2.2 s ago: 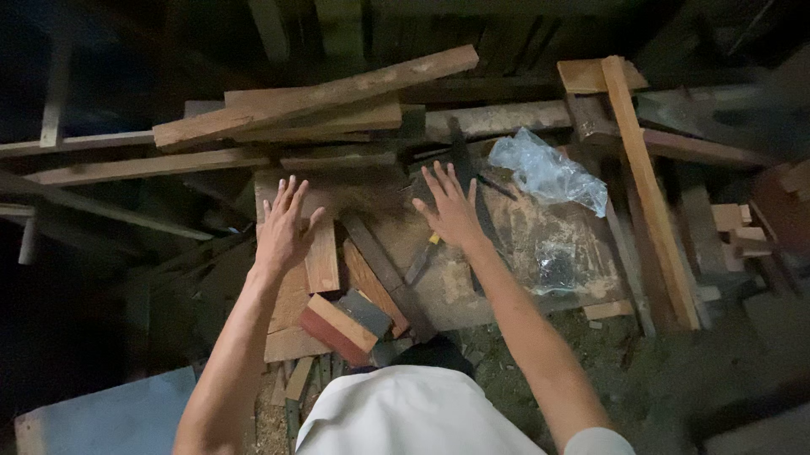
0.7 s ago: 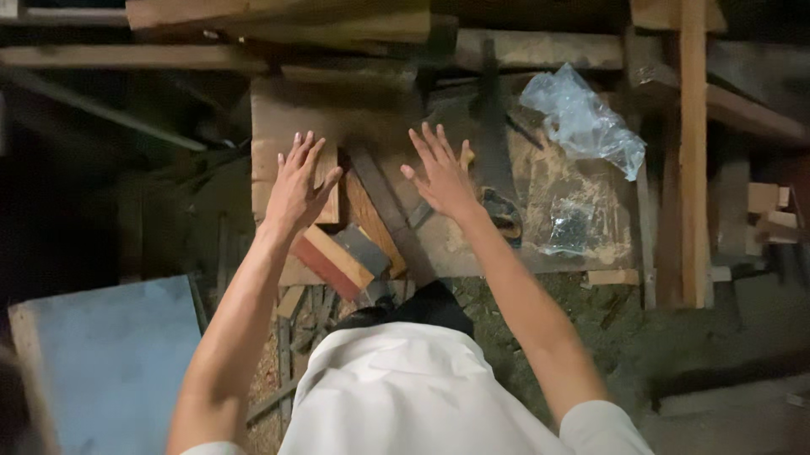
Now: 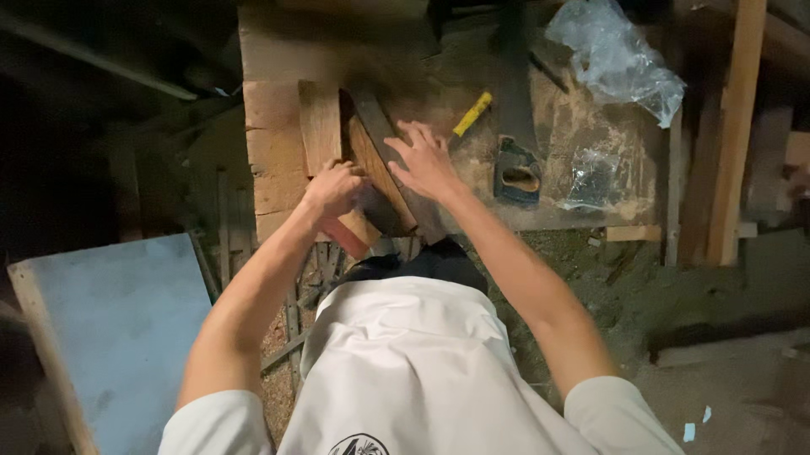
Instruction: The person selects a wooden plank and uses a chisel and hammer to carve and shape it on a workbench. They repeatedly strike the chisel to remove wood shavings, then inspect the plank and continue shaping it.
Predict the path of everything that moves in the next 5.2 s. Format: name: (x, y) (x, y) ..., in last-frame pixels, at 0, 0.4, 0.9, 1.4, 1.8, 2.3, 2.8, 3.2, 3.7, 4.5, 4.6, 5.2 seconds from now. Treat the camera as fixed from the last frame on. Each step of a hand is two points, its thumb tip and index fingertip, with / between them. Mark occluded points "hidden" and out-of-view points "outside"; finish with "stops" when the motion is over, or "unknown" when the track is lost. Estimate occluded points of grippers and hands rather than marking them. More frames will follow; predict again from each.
dark grey sharpening stone: (377, 209) (388, 206) (444, 150) (570, 123) (620, 86) (636, 101) stops
dark brown flat wooden slat: (390, 158) (390, 158) (390, 158) (390, 158) (390, 158) (390, 158) (436, 166) (462, 132) (642, 94) (606, 109) (603, 109) (588, 131)
yellow-handled chisel: (457, 133) (457, 133) (457, 133) (457, 133) (457, 133) (457, 133) (457, 133) (457, 133) (457, 133) (500, 138) (493, 137) (487, 161)
short light wooden block: (320, 126) (320, 126) (320, 126) (320, 126) (320, 126) (320, 126) (320, 126) (320, 126) (320, 126) (320, 126) (320, 126) (342, 124)
left hand: (353, 199)/(368, 182) (358, 198)/(374, 175) (436, 156)/(448, 133) (562, 123)/(558, 93) (571, 111)/(564, 87) (419, 149)/(400, 131) (363, 169)/(332, 147) (408, 132)/(386, 107) (542, 127)/(531, 100) (535, 137)/(523, 121) (522, 137)/(512, 125) (374, 152)/(335, 119)
right hand: (391, 165)/(389, 140) (413, 175)/(413, 162) (452, 174)/(463, 145) (585, 150)/(590, 144) (621, 125)/(669, 88) (488, 148)/(487, 139) (408, 192)/(424, 150) (433, 173)/(455, 131) (586, 139)/(619, 112) (582, 124)/(614, 104) (581, 120)/(616, 97) (420, 171)/(420, 157)

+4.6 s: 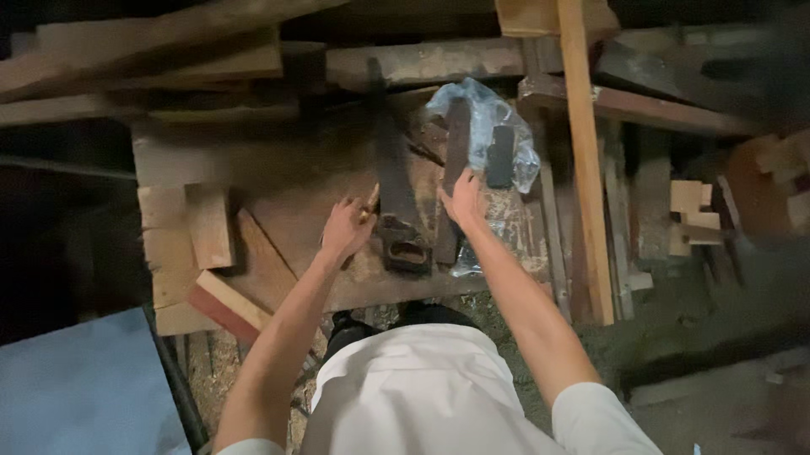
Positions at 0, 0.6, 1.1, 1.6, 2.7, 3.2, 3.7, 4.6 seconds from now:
dark brown flat wooden slat: (452, 181) (462, 153) stops
short light wooden block: (209, 226) (204, 221) (231, 209) (286, 220) (400, 187) (510, 177) (508, 167) (509, 158)
red and tan wooden block: (230, 308) (230, 308) (230, 308) (213, 311) (364, 191) (489, 184) (495, 180) (486, 155)
left hand: (373, 217)/(366, 206) (242, 242)/(196, 220) (236, 238)/(197, 211) (225, 279)/(177, 278) (372, 184)/(334, 161) (497, 175)/(480, 163) (504, 159)/(496, 151) (389, 165)/(385, 155)
right hand: (439, 190)/(470, 166) (283, 256)/(287, 242) (246, 225)/(266, 225) (276, 217)/(298, 223) (397, 183)/(422, 175) (508, 179)/(523, 178) (511, 173)/(521, 169) (404, 156)/(402, 151)

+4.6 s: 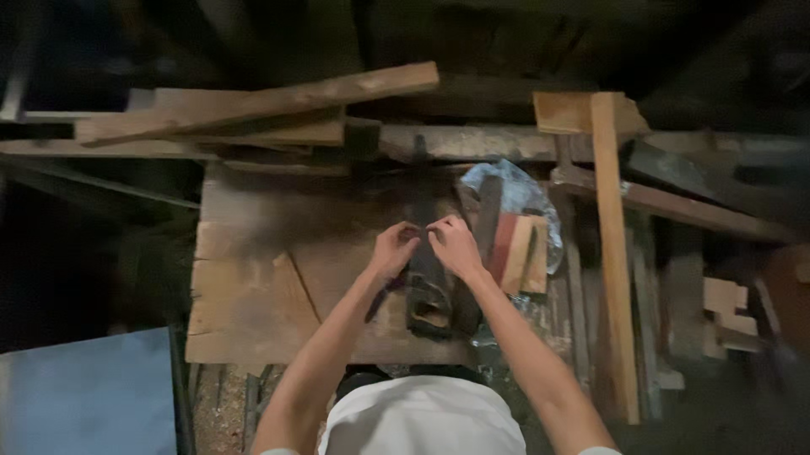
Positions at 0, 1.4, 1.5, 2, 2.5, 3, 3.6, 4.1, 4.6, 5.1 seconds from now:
yellow-handled chisel: (380, 301) (380, 301) (380, 301) (380, 301) (380, 301) (380, 301) (380, 301) (380, 301) (380, 301) (389, 261)
long narrow wooden plank: (259, 105) (262, 117) (254, 128) (256, 226) (284, 252) (279, 262) (278, 266) (270, 262) (265, 229) (256, 236)
left hand: (417, 239)/(414, 230) (260, 118)/(251, 86) (245, 128)/(241, 96) (244, 226)/(237, 206) (269, 260)/(265, 238) (275, 264)/(272, 250) (274, 270)/(273, 251) (274, 266)/(277, 241) (258, 244)/(274, 216) (268, 238)/(266, 225)
right hand: (432, 234)/(430, 228) (318, 105)/(311, 78) (310, 114)/(299, 83) (289, 207)/(275, 173) (310, 240)/(307, 212) (308, 260)/(307, 237) (305, 263)/(304, 242) (312, 257)/(307, 244) (306, 227)/(301, 215) (371, 253)/(395, 232)

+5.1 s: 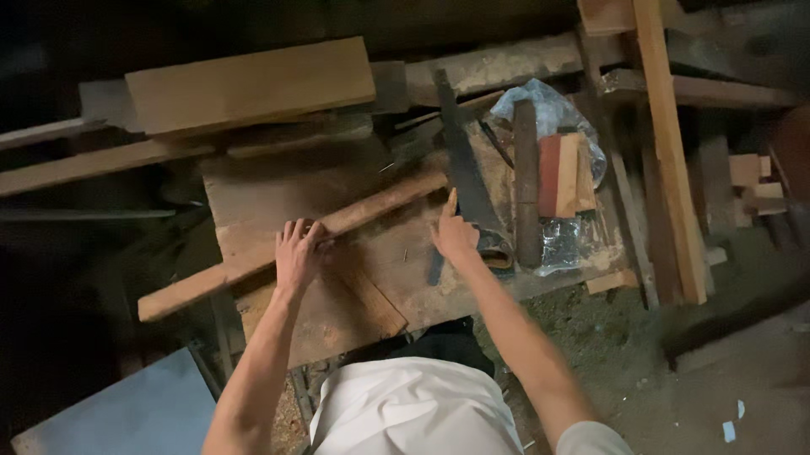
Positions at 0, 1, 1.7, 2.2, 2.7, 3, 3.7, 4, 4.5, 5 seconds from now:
yellow-handled chisel: (444, 231) (388, 242) (405, 256) (473, 212) (532, 194) (523, 196) (477, 179) (404, 200) (397, 224) (414, 229)
thin orange-brown wooden board: (361, 291) (366, 291) (388, 269) (450, 208) (532, 171) (526, 173) (513, 196) stops
long narrow wooden plank: (301, 241) (306, 245) (306, 245) (306, 245) (306, 245) (306, 245) (306, 245) (312, 250) (300, 258) (317, 252)
left hand: (327, 242)/(321, 228) (359, 267)/(327, 268) (373, 251)/(345, 253) (433, 222)/(427, 222) (504, 196)/(515, 184) (502, 200)/(511, 192) (405, 217)/(396, 215) (364, 242)/(360, 242) (359, 252)/(351, 250) (372, 258)/(341, 262)
right hand: (435, 230)/(454, 201) (379, 243)/(388, 246) (404, 280)/(408, 259) (472, 222)/(475, 212) (535, 200)/(536, 194) (528, 209)/(528, 195) (469, 189)/(477, 166) (421, 221)/(409, 189) (418, 239)/(406, 217) (405, 238)/(413, 220)

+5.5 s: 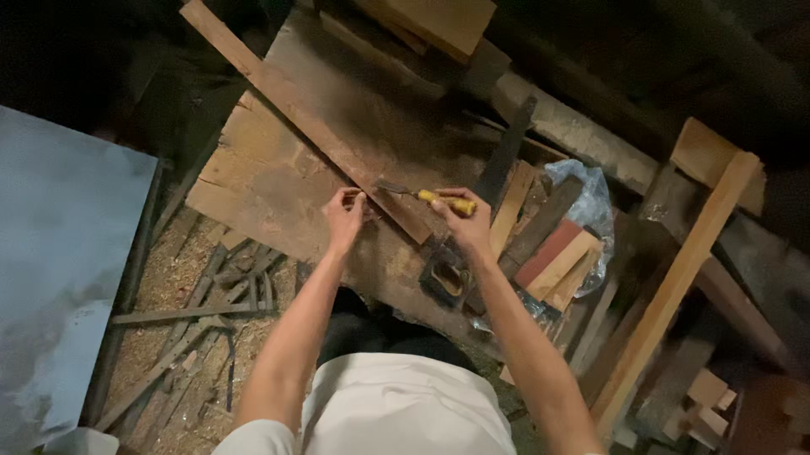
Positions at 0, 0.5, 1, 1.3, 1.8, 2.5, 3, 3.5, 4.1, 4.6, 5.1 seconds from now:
yellow-handled chisel: (424, 196) (413, 224) (412, 222) (413, 225) (406, 222) (407, 224) (405, 209) (390, 187) (328, 233) (318, 275) (332, 289)
long narrow wooden plank: (308, 123) (310, 119) (314, 131) (312, 133) (315, 133) (313, 130) (311, 125) (301, 104) (283, 125) (313, 166) (353, 204)
left hand: (362, 192)/(361, 191) (385, 197)/(384, 202) (392, 219)/(380, 230) (391, 219)/(383, 230) (394, 221)/(376, 217) (393, 220)/(350, 184) (397, 225)/(352, 185) (368, 205)/(350, 178) (312, 235)/(307, 205) (305, 273)/(307, 245) (315, 280)/(328, 247)
right hand: (434, 199)/(437, 193) (435, 233)/(430, 217) (425, 246)/(418, 220) (427, 251)/(418, 225) (422, 249)/(413, 223) (421, 250)/(414, 223) (405, 230)/(419, 224) (387, 225)/(401, 203) (314, 278)/(340, 254) (295, 313)/(329, 284) (303, 309)/(335, 298)

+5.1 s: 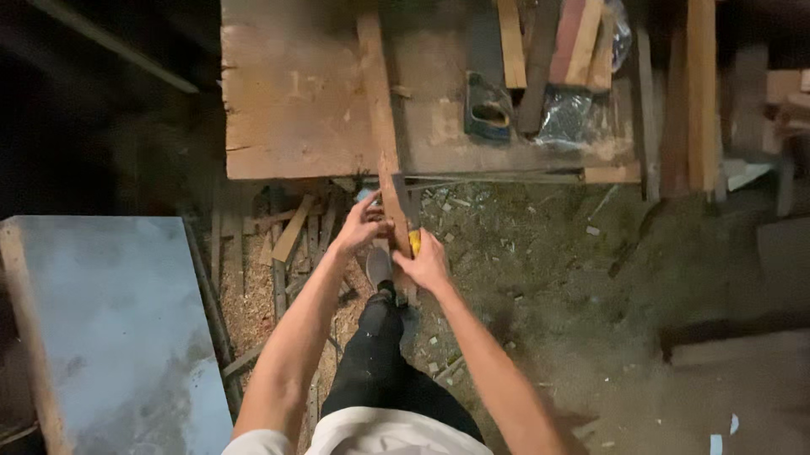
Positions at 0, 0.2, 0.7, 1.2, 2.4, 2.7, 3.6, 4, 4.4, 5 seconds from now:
yellow-handled chisel: (410, 225) (416, 218) (424, 212) (431, 240) (398, 253) (401, 259) (405, 255) (409, 253) (411, 267) (404, 259)
long narrow wooden plank: (383, 133) (394, 129) (388, 137) (391, 138) (392, 141) (396, 146) (396, 142) stops
left hand: (391, 224)/(384, 190) (390, 215)/(383, 183) (386, 238)/(390, 236) (389, 239)/(391, 234) (389, 265)/(390, 267) (394, 272)/(393, 276) (398, 263)/(398, 268) stops
right hand: (396, 256)/(418, 232) (400, 241)/(412, 233) (405, 230)/(415, 226) (427, 246)/(429, 252) (391, 277)/(397, 249) (393, 277)/(400, 250) (401, 274)/(406, 247) (404, 268)/(409, 242) (412, 273)/(404, 282) (402, 262)/(398, 279)

